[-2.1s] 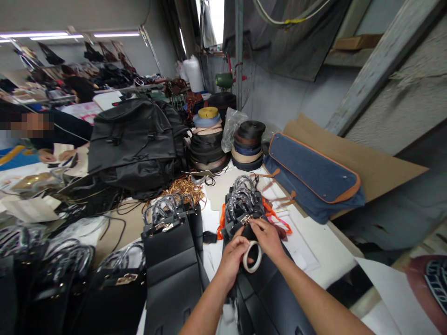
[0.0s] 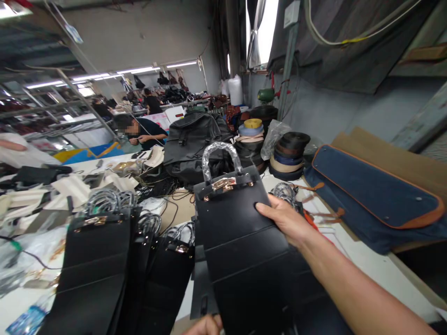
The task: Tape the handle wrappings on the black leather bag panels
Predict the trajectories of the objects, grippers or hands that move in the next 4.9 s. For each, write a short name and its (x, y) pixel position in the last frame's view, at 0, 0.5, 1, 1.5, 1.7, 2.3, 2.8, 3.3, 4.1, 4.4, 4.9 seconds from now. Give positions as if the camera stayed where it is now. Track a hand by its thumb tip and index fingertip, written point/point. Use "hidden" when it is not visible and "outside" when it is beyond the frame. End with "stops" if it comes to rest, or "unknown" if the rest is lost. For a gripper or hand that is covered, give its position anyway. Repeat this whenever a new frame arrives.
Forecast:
white tape roll: hidden hidden (275, 284) (302, 284) (303, 286) (304, 295) (307, 297) (294, 255) (284, 244) (282, 245) (280, 244)
black leather bag panel: (248, 261) (214, 262) stops
black leather bag panel: (314, 284) (314, 284) (314, 284) (314, 284) (314, 284) (314, 284) (314, 284) (309, 297) (305, 290) stops
right hand: (259, 206)/(250, 196) (228, 253)/(226, 248) (278, 272)/(273, 269) (307, 275)/(305, 279) (313, 283)/(307, 279) (313, 285)/(311, 289) (305, 275)/(307, 282) (298, 232)/(295, 235) (290, 226)/(285, 223) (286, 226)/(283, 224) (285, 226)/(281, 225)

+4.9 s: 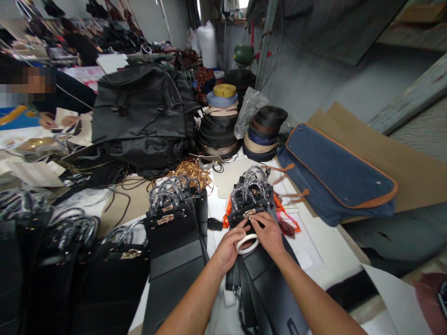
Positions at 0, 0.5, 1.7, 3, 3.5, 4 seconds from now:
white tape roll: (247, 244) (243, 244) (240, 245) (242, 299) outside outside
black leather bag panel: (268, 274) (269, 272) (269, 272) (279, 279) (212, 326) (173, 274)
left hand: (244, 237)/(245, 238) (240, 238)/(241, 240) (238, 239)/(239, 240) (236, 279)/(237, 275) unknown
right hand: (254, 220)/(250, 218) (248, 216)/(249, 218) (250, 217)/(251, 220) (286, 243)/(280, 234) (242, 249)/(229, 223) (187, 249)/(193, 236)

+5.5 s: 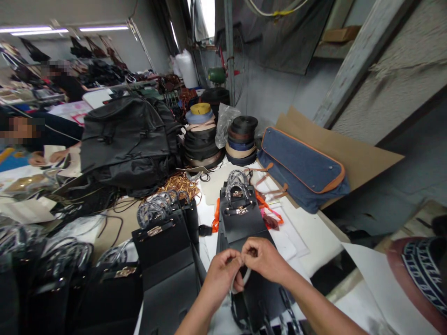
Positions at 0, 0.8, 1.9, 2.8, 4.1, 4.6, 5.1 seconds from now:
white tape roll: (241, 274) (238, 224) (235, 224) (225, 238) hidden (190, 297) (235, 268)
black leather bag panel: (251, 251) (255, 258) (255, 258) (257, 257) (168, 280) stops
left hand: (243, 255)/(244, 263) (240, 224)/(242, 226) (236, 224)/(238, 226) (224, 229)/(226, 233) unknown
right hand: (245, 259)/(246, 263) (243, 208)/(242, 210) (241, 212)/(239, 211) (247, 213)/(250, 205) (172, 246)/(171, 248) (198, 273)/(195, 267) (239, 257)/(238, 264)

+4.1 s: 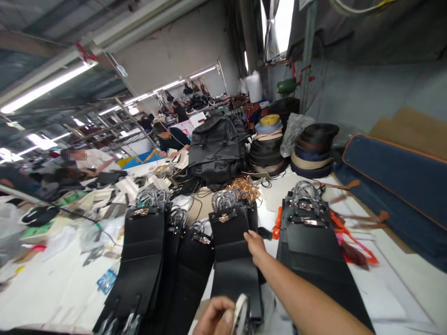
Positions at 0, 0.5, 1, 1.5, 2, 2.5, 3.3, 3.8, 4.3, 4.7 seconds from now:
white tape roll: hidden (262, 271) (306, 270) (317, 262) (306, 236) (301, 229) (298, 230) stops
right hand: (243, 228)/(241, 230) (270, 256)/(266, 250) (312, 261)/(310, 267) (318, 247)/(317, 254) (315, 221)/(313, 223) (313, 213)/(310, 213) (308, 215)/(306, 215) stops

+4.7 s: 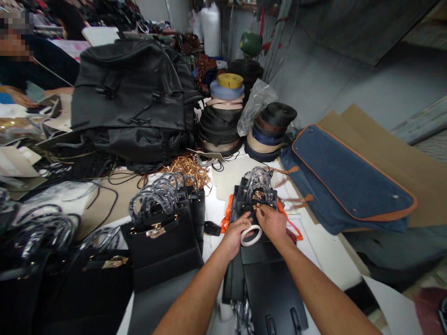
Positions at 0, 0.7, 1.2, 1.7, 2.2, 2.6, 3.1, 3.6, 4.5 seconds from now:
white tape roll: (251, 235) (241, 301) (242, 322) outside outside outside (278, 285) (263, 248) (255, 221)
black leather bag panel: (266, 262) (267, 264) (218, 328) (166, 273) (164, 278) stops
left hand: (251, 227)/(251, 227) (237, 285)/(237, 287) unknown
right hand: (259, 210)/(260, 211) (291, 244)/(286, 245) outside/(274, 312) (179, 276)/(184, 266) outside (284, 321)/(284, 333) (282, 270)/(282, 276) (275, 217)/(271, 219) (260, 196)/(258, 196)

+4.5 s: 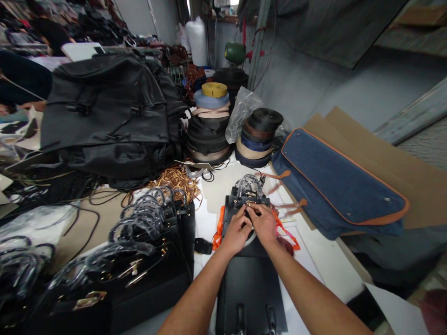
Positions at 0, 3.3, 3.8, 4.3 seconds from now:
white tape roll: (247, 236) outside outside outside
black leather bag panel: (250, 261) outside stops
left hand: (250, 226)/(253, 229) outside unknown

